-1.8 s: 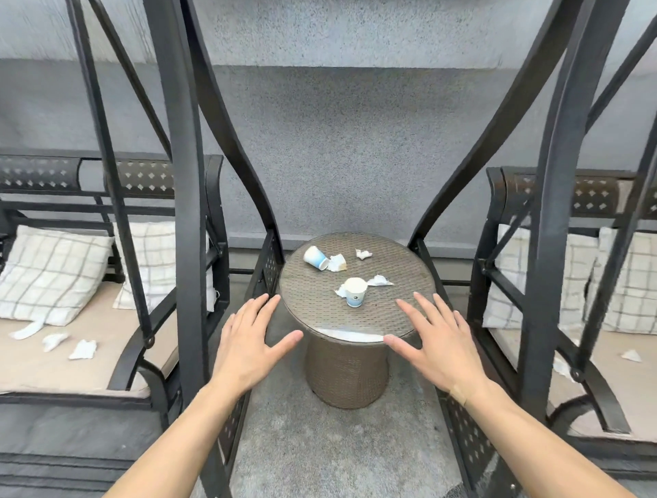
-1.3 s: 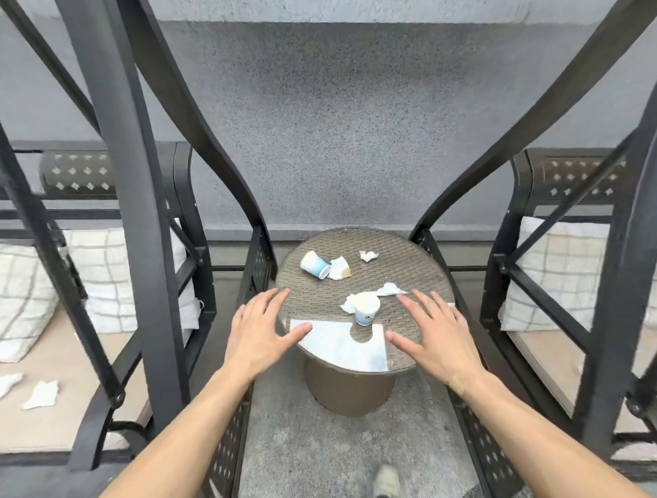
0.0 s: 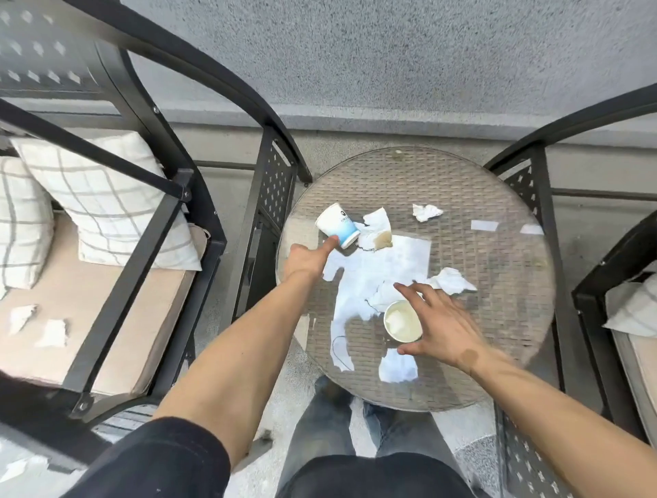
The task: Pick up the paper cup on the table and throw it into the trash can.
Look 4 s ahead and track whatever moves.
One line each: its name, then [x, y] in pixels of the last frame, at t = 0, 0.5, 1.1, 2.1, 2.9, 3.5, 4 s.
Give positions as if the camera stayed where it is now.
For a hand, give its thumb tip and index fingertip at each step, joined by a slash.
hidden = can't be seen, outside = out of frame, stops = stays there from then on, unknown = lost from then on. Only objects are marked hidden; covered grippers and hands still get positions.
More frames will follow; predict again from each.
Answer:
blue and white paper cup with stained interior: [338, 225] [339, 226] [332, 219] [268, 334] outside hidden hidden
blue and white paper cup: [402, 321] [401, 321] [403, 291] [362, 308] outside outside hidden
left hand: [336, 234]/[308, 251] [349, 206]/[326, 229] [347, 217]/[319, 213] [295, 362]/[242, 329] outside unknown
right hand: [397, 352]/[398, 283] [391, 340]/[398, 296] [389, 304]/[406, 257] [351, 350]/[353, 279] outside unknown

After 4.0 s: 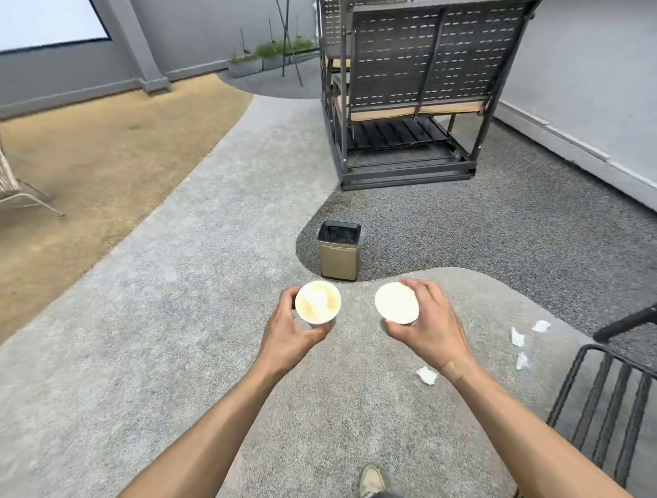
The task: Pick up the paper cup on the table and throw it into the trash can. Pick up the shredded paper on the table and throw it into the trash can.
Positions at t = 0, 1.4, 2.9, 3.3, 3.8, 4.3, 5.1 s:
blue and white paper cup with stained interior: [318, 303] [311, 179] [328, 224] [329, 245] stops
blue and white paper cup: [396, 304] [356, 185] [354, 228] [349, 245] stops
left hand: [336, 323]/[306, 286] [319, 169]/[303, 158] [333, 208]/[325, 204] [332, 230]/[325, 225] [332, 223]/[324, 218] [332, 173]/[325, 165] [354, 110]/[358, 93]
right hand: [383, 321]/[402, 278] [341, 170]/[351, 153] [347, 210]/[355, 203] [344, 230]/[351, 223] [344, 224]/[350, 216] [345, 169]/[352, 160] [370, 115]/[388, 104]

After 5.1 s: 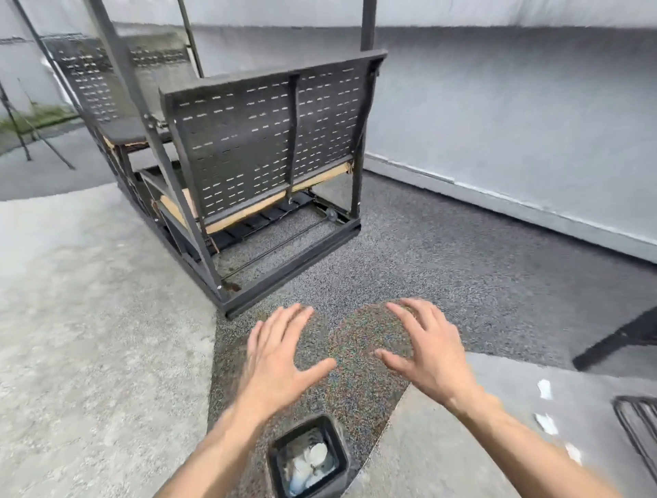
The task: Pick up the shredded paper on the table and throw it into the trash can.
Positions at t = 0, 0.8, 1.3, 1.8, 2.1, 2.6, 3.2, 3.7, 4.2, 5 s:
left hand: [340, 359]/[315, 302] outside unknown
right hand: [383, 353]/[396, 304] outside unknown

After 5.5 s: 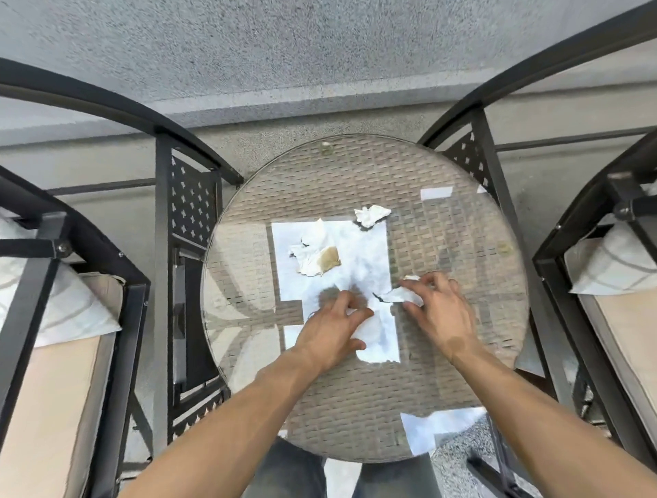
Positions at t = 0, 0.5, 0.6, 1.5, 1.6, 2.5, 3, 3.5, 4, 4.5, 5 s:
brown-stained paper scrap: [315, 254] [315, 254] [315, 254] [318, 252] [311, 249] [118, 485] outside hidden hidden hidden hidden
white paper scrap: [364, 324] [340, 284] [338, 270] [325, 265] [321, 264] outside outside hidden hidden hidden hidden
long white paper scrap: [402, 294] [384, 274] [378, 261] [349, 245] [351, 242] [169, 459] outside hidden hidden hidden hidden
small crumpled white paper scrap: [372, 216] [372, 216] [372, 216] [367, 238] [369, 231] [184, 401] outside hidden hidden hidden hidden
left hand: [362, 342]/[369, 309] [327, 281]/[333, 274] [324, 267]/[328, 261] [309, 259]/[317, 244] [305, 255]/[313, 240] outside outside unknown
right hand: [406, 301]/[401, 282] [395, 273]/[390, 269] [390, 259]/[384, 256] [379, 247]/[365, 233] [374, 246]/[366, 222] [194, 442]/[150, 427] outside unknown

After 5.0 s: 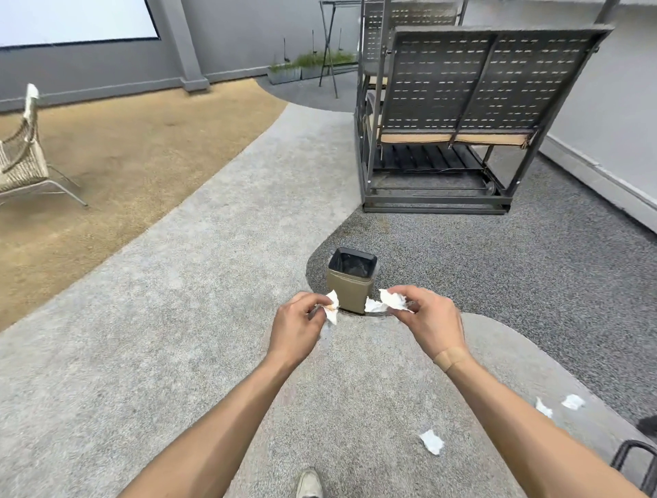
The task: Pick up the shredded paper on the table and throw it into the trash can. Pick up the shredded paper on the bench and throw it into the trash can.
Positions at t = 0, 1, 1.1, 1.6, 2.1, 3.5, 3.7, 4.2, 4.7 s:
brown-stained paper scrap: [332, 306] [334, 193] [335, 189] [339, 179] [350, 194] [350, 269] [350, 269] [350, 269] hidden
white paper scrap: [337, 313] [333, 187] [336, 182] [338, 168] [346, 178] hidden hidden hidden hidden
long white paper scrap: [376, 306] [363, 193] [364, 188] [365, 176] [373, 191] [356, 278] [356, 278] [356, 278] hidden
small crumpled white paper scrap: [393, 299] [372, 175] [372, 171] [372, 158] [378, 172] hidden hidden hidden hidden
left hand: [322, 309]/[334, 306] [331, 178]/[336, 175] [333, 173]/[337, 170] [337, 162]/[341, 160] [344, 177]/[351, 173] [349, 240]/[347, 240] [357, 221]/[355, 220] [389, 146]/[388, 138] [403, 107]/[410, 96]
right hand: [386, 311]/[387, 292] [368, 180]/[369, 172] [369, 173]/[369, 166] [368, 161]/[369, 155] [375, 172]/[378, 169] [367, 243]/[371, 242] [371, 221]/[377, 219] [403, 143]/[413, 137] [422, 112]/[442, 104]

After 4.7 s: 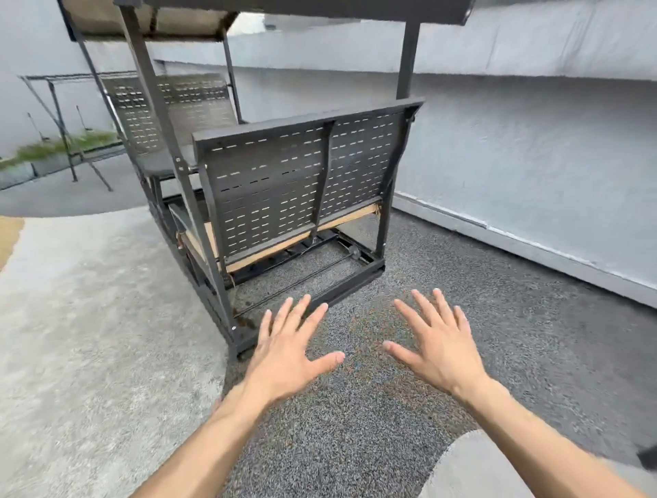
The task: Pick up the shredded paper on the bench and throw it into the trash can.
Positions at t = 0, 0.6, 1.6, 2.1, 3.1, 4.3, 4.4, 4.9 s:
left hand: [345, 353]/[327, 300] [557, 492]/[553, 403] unknown
right hand: [387, 343]/[402, 297] outside unknown

